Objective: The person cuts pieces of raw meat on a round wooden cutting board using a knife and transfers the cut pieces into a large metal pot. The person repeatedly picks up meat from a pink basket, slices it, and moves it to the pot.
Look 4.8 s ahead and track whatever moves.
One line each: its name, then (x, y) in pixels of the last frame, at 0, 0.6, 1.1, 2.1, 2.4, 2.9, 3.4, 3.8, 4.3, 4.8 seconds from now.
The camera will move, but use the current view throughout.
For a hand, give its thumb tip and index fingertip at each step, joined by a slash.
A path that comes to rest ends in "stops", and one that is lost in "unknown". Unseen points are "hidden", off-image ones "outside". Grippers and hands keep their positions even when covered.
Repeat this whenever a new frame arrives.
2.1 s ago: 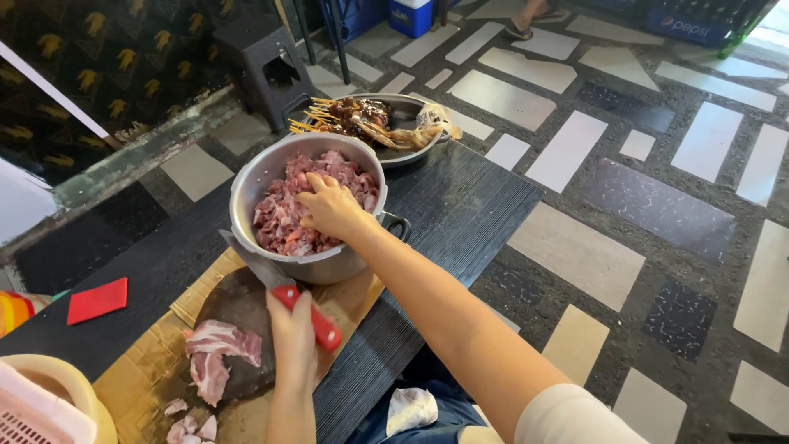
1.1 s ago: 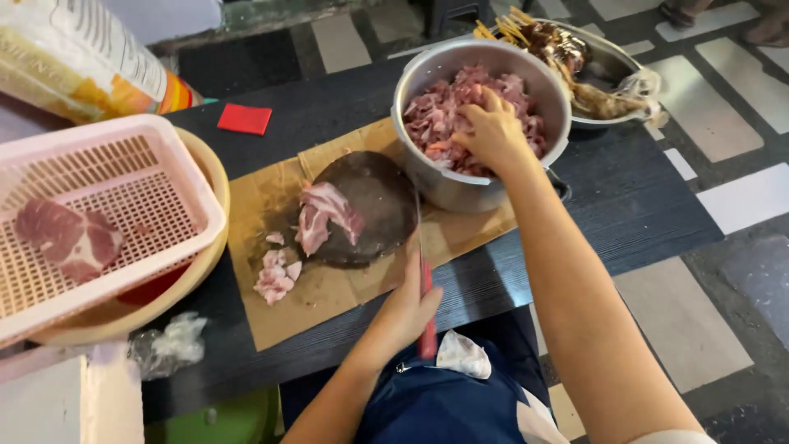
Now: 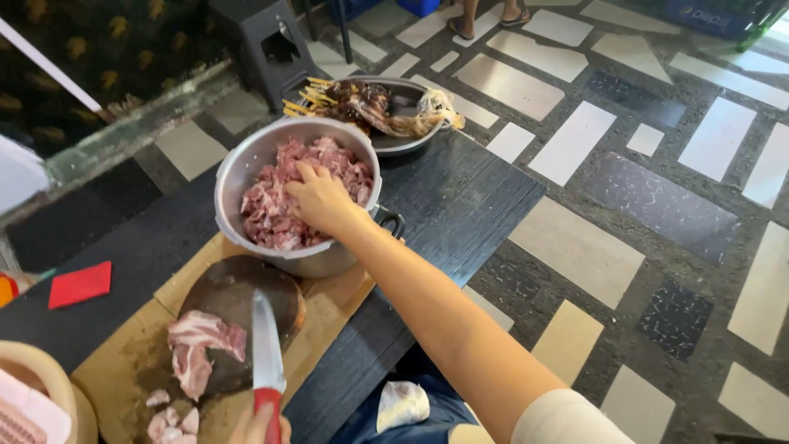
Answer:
red-handled kitchen knife: (268, 376) (237, 263) (253, 373) (245, 367) (219, 267) (252, 375) (222, 258) (252, 376) (223, 245) (251, 362)
left hand: (271, 390)/(283, 429) (236, 276)/(253, 275) (260, 386)/(286, 423) (250, 381)/(270, 398) (219, 272)/(238, 279) (253, 388)/(263, 393) (222, 266)/(242, 276) (248, 388)/(263, 398) (225, 290)/(214, 256) (251, 400)/(227, 354)

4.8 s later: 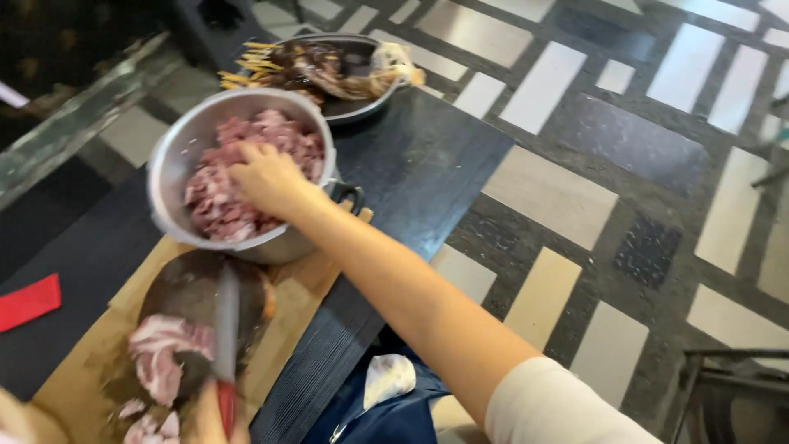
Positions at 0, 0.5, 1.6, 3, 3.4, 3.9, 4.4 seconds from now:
red-handled kitchen knife: (226, 364) (197, 236) (188, 228) (183, 331) (198, 295) (183, 293) (191, 308)
left hand: (231, 402)/(197, 360) (209, 287)/(184, 246) (209, 278)/(180, 242) (199, 399)/(178, 339) (204, 353)/(183, 298) (197, 356)/(172, 299) (206, 360)/(177, 314)

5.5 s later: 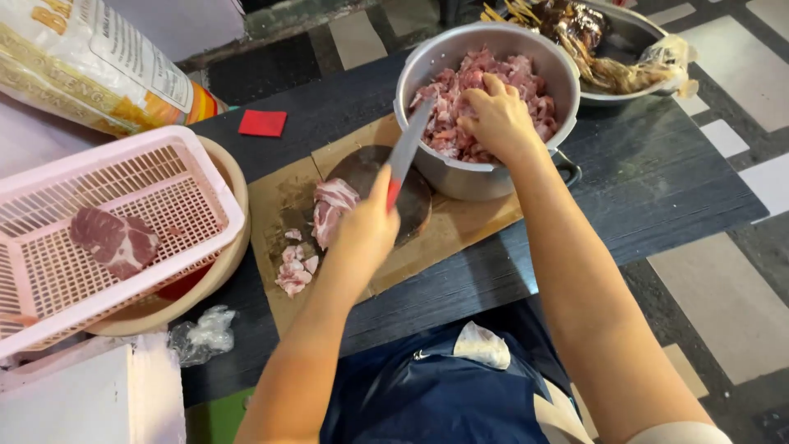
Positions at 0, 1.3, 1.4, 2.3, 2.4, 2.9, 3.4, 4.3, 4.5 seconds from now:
red-handled kitchen knife: (399, 169) (393, 121) (389, 136) (379, 176) (375, 141) (352, 226) (393, 225) (390, 132) (377, 188)
left hand: (389, 211)/(386, 170) (377, 164)/(380, 124) (376, 181)/(377, 139) (365, 218)/(365, 173) (362, 187)/(365, 145) (343, 274)/(344, 233) (377, 244)/(386, 246) (368, 171)/(374, 158) (365, 226)/(358, 203)
right hand: (463, 120)/(466, 95) (465, 107)/(471, 78) (466, 106)/(473, 71) (470, 108)/(477, 96) (473, 105)/(477, 96) (469, 109)/(473, 94) (468, 110)/(474, 99) stops

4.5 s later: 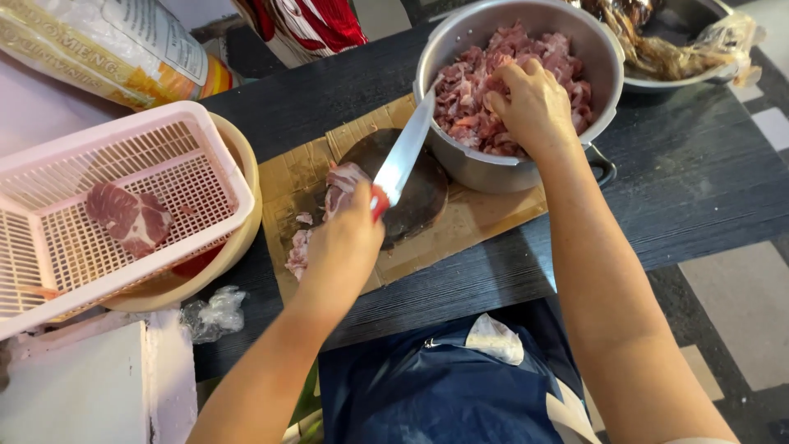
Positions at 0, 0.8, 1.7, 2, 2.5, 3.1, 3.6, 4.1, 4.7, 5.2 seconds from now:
red-handled kitchen knife: (391, 179) (381, 153) (399, 110) (383, 155) (375, 166) (364, 186) (350, 234) (345, 237) (356, 221) (357, 235)
left hand: (376, 218)/(370, 194) (372, 190)/(362, 178) (370, 153)/(373, 139) (366, 191)/(356, 171) (347, 199)/(344, 182) (341, 223)/(344, 212) (346, 277)/(331, 257) (343, 287)/(328, 246) (345, 272)/(335, 230) (347, 287)/(335, 244)
right hand: (493, 94)/(499, 86) (496, 92)/(500, 83) (508, 80)/(513, 73) (500, 86)/(505, 77) (501, 86)/(505, 77) (515, 68)/(509, 71) (385, 216)/(379, 205) (381, 214)/(376, 205) (383, 213)/(381, 207) (385, 208)/(385, 204)

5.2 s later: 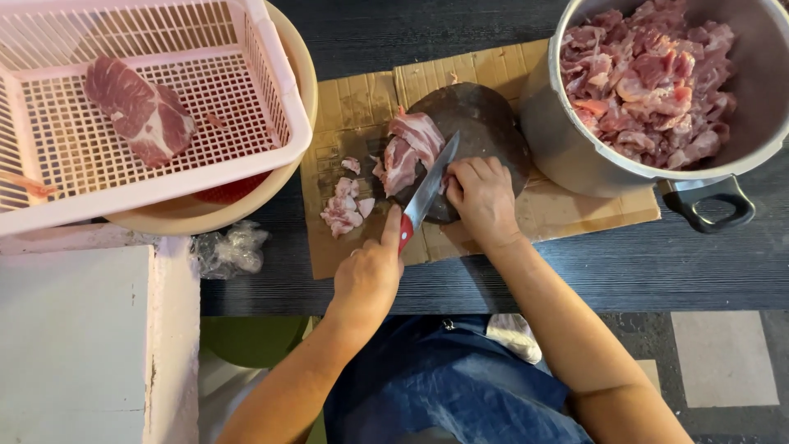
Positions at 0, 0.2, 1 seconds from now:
red-handled kitchen knife: (419, 203) (434, 172) (416, 214)
left hand: (395, 258)/(392, 208) (406, 226)/(407, 180) (383, 259)/(392, 215)

